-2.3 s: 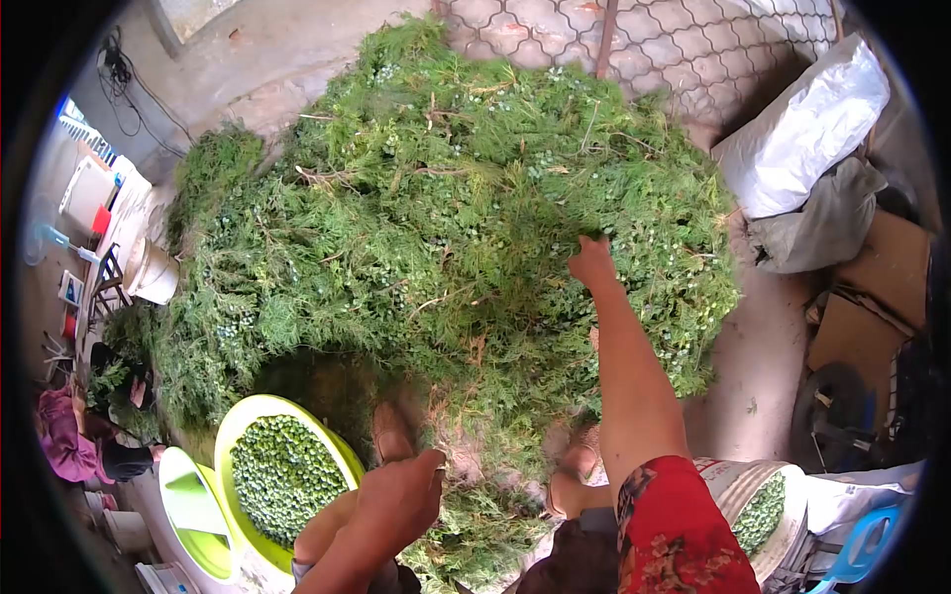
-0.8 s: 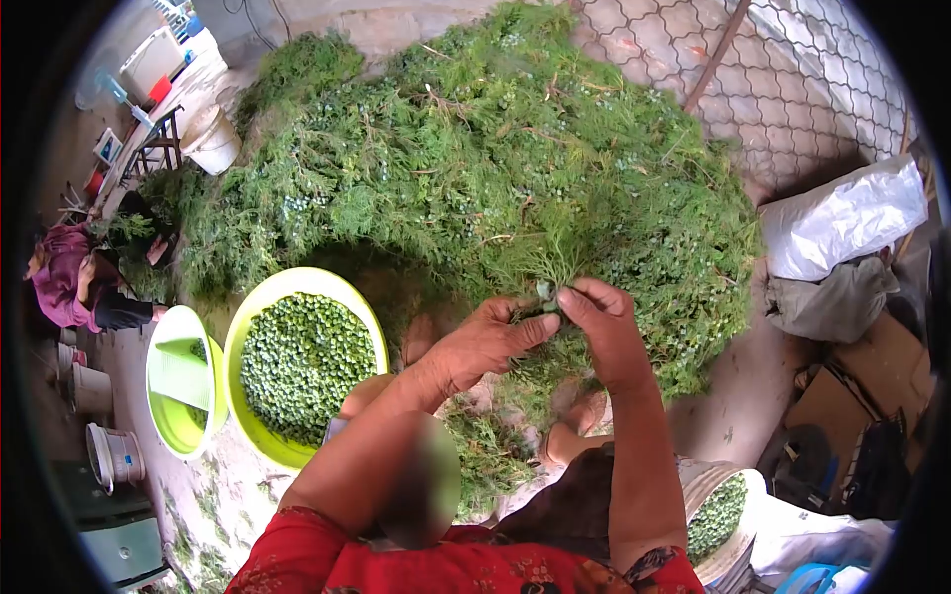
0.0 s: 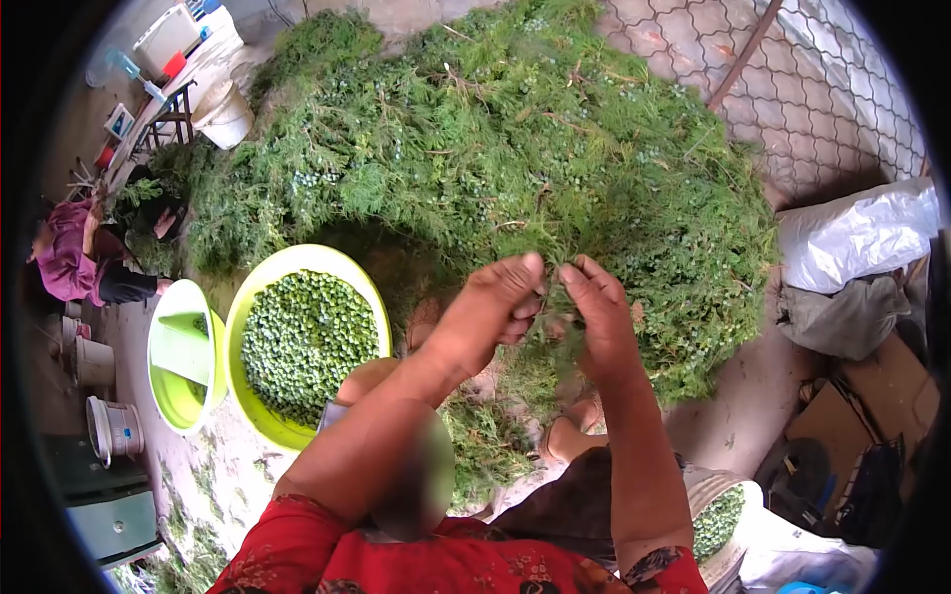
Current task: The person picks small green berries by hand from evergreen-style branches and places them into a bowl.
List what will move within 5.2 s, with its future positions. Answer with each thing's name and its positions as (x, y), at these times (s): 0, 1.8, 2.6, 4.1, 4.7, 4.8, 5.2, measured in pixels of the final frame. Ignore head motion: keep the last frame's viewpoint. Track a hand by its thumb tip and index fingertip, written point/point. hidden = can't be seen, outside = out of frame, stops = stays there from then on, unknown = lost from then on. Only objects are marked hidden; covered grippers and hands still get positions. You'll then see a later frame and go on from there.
small evergreen sprig: hidden hidden hidden (582, 296) (261, 331) hidden hidden
left hand: (540, 259)/(534, 291) (495, 437)/(496, 423) (522, 397)/(526, 377) (575, 317)/(574, 296) (249, 370)/(248, 366) (179, 422)/(178, 425) (470, 368)/(477, 347)
right hand: (564, 272)/(557, 277) (374, 321)/(368, 240) (708, 205)/(723, 187) (597, 263)/(591, 263) (646, 282)/(642, 275) (673, 278)/(668, 272) (631, 260)/(635, 253)

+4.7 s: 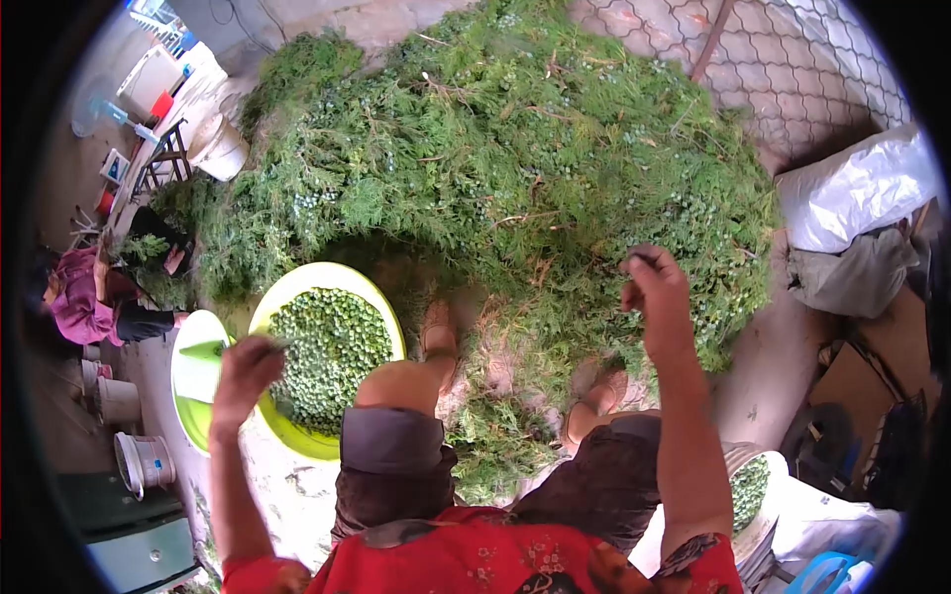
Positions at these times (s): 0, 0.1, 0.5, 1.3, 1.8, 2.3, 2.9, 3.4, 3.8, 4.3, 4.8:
forked evergreen branch with long brown stem: hidden hidden hidden hidden hidden (646, 155) (649, 222) (558, 325) (547, 302) (587, 277) (589, 276)
left hand: (269, 385)/(268, 381) (208, 443)/(207, 446) (470, 360)/(475, 340) (534, 356)/(548, 338) (531, 364)/(547, 345) (526, 356)/(538, 338) (532, 269)/(533, 264) (560, 287)/(558, 269) (525, 268)/(522, 266) (519, 258)/(520, 260) (576, 325)/(569, 312)
right hand: (634, 260)/(630, 254) (663, 253)/(658, 248) (626, 240)/(630, 233) (649, 189)/(651, 190) (631, 200)/(634, 194) (640, 170)/(647, 162) (709, 190)/(687, 194) (583, 254)/(563, 270) (560, 240)/(560, 260) (626, 208)/(613, 222) (619, 205)/(603, 224)

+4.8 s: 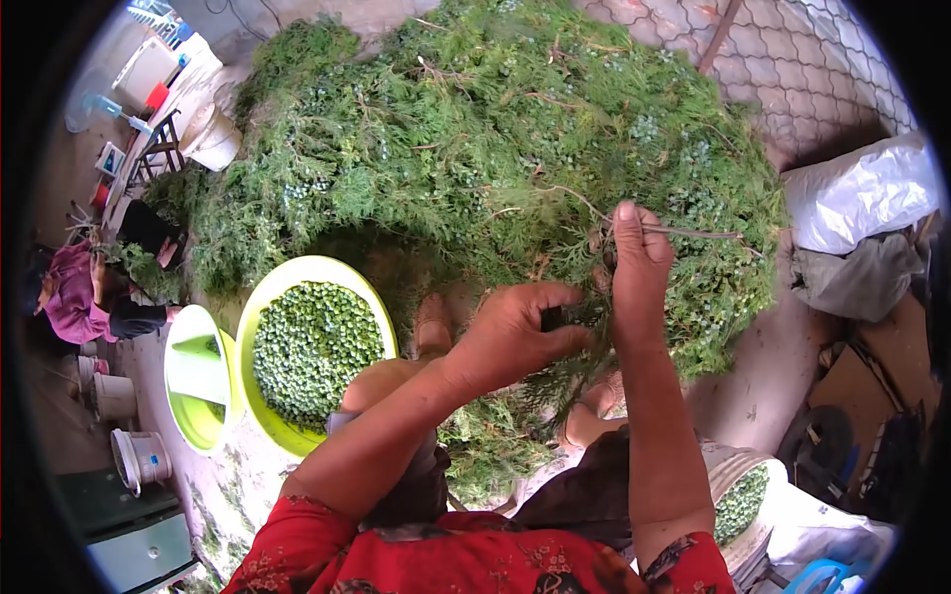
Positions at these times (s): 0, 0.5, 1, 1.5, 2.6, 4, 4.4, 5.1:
forked evergreen branch with long brown stem: (594, 282) (601, 265) (601, 265) (598, 262) (628, 249) (599, 271) (585, 266) (589, 278)
left hand: (578, 335)/(571, 320) (545, 287)/(544, 286) (545, 304)/(539, 281) (580, 342)/(571, 297) (250, 350)/(245, 346) (584, 310)/(570, 289) (571, 363)/(558, 385) (550, 411)/(554, 385)
right hand: (631, 204)/(611, 225) (664, 197)/(642, 213) (655, 193)/(634, 207) (639, 192)/(620, 211) (682, 211)/(657, 230) (639, 217)/(591, 235) (648, 209)/(619, 216) (618, 223)/(594, 239)

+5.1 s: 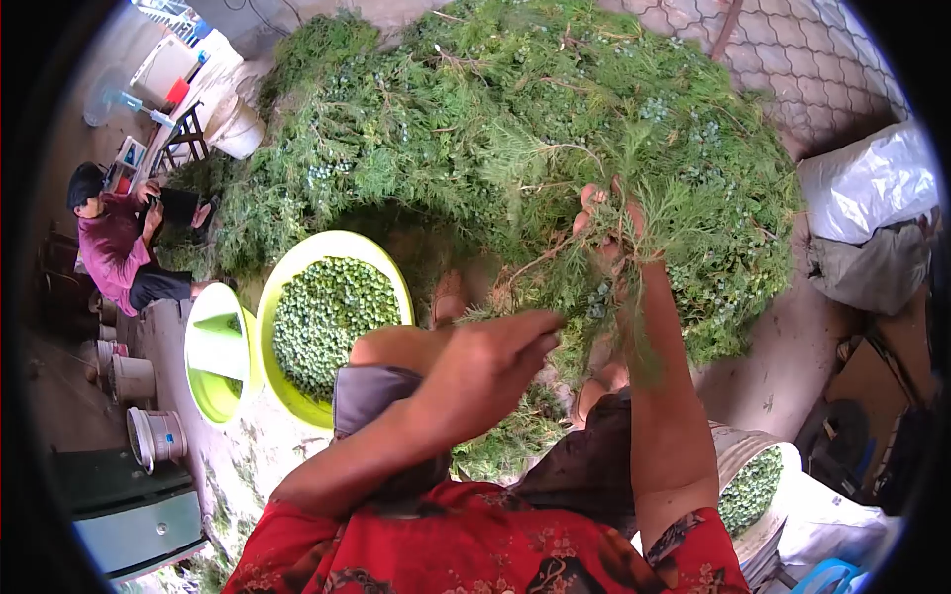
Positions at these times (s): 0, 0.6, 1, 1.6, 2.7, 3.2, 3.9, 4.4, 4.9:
forked evergreen branch with long brown stem: (594, 238) (557, 225) (604, 221) (576, 218) (565, 235) (618, 237) (502, 284) (506, 286) (507, 274)
left hand: (547, 343)/(552, 320) (601, 294)/(587, 271) (544, 317)/(538, 318) (568, 302)/(574, 295) (556, 258)/(550, 266) (514, 269)/(530, 277) (466, 208)/(481, 217) (451, 212)/(467, 212) (462, 216)/(470, 213)
right hand: (621, 185)/(599, 200) (621, 184)/(597, 191) (659, 188)/(646, 182) (617, 173)/(603, 185) (621, 162)/(598, 194) (677, 171)/(656, 181) (491, 243)/(498, 246) (477, 271)/(484, 225) (503, 231)/(502, 227)

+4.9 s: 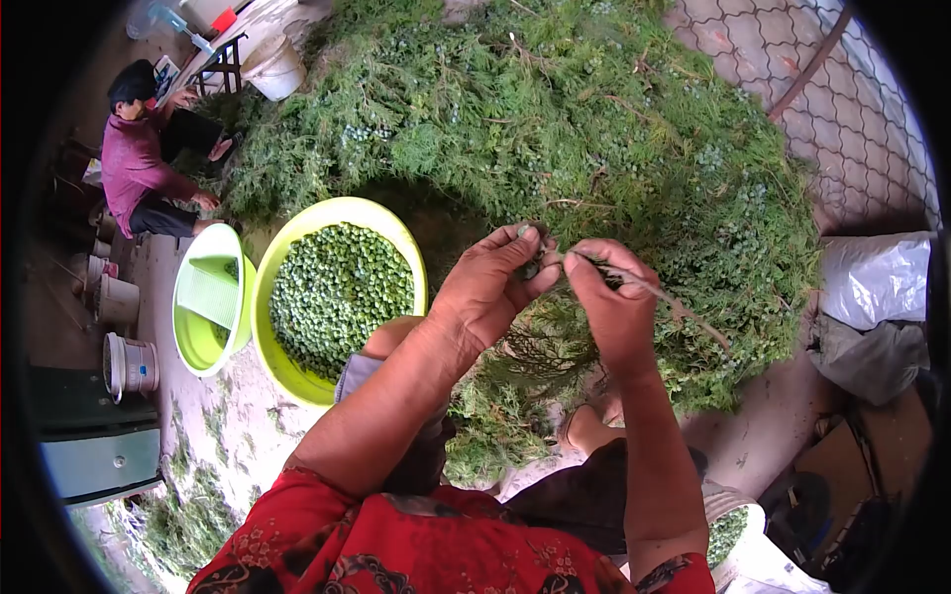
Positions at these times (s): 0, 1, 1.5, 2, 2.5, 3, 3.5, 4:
forked evergreen branch with long brown stem: (565, 304) (594, 307) (556, 309) (565, 287) (565, 291) (592, 313) (612, 304) (637, 297)
handful of small green berries: (532, 261) (520, 247) (523, 244) (525, 242) (523, 246) hidden hidden hidden
left hand: (529, 230)/(537, 229) (511, 219)/(520, 219) (530, 241)/(538, 227) (551, 252)/(549, 222) (546, 247)/(544, 227) (306, 258)/(309, 252) (560, 313)/(566, 278) (552, 296)/(559, 279)
right hand: (573, 260)/(573, 255) (600, 258)/(606, 250) (541, 267)/(549, 246) (575, 241)/(571, 239) (577, 239)/(576, 241) (617, 243)/(607, 261) (687, 227)/(640, 248) (701, 220)/(672, 245)

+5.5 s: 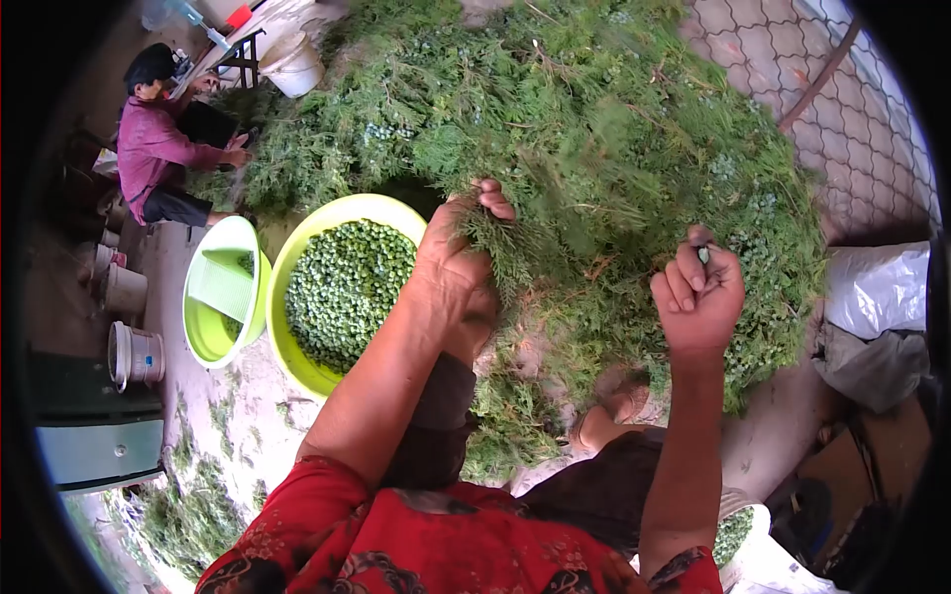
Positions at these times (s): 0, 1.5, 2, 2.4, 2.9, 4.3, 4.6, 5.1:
leafy evergreen branch with berry clusters: hidden hidden hidden hidden (759, 214) (776, 233) (746, 233) (750, 240)
left hand: (488, 190)/(482, 183) (187, 550)/(193, 558) (318, 441)/(318, 424) (311, 363)/(316, 360) (620, 357)/(627, 339) (599, 347)/(616, 334) (611, 349)/(620, 342) (609, 359)/(621, 350)
right hand: (701, 243)/(694, 244) (578, 310)/(574, 301) (490, 249)/(487, 241) (559, 287)/(556, 281) (722, 281)/(725, 277) (769, 253)/(771, 251) (714, 278)/(716, 276) (755, 257)/(765, 249)

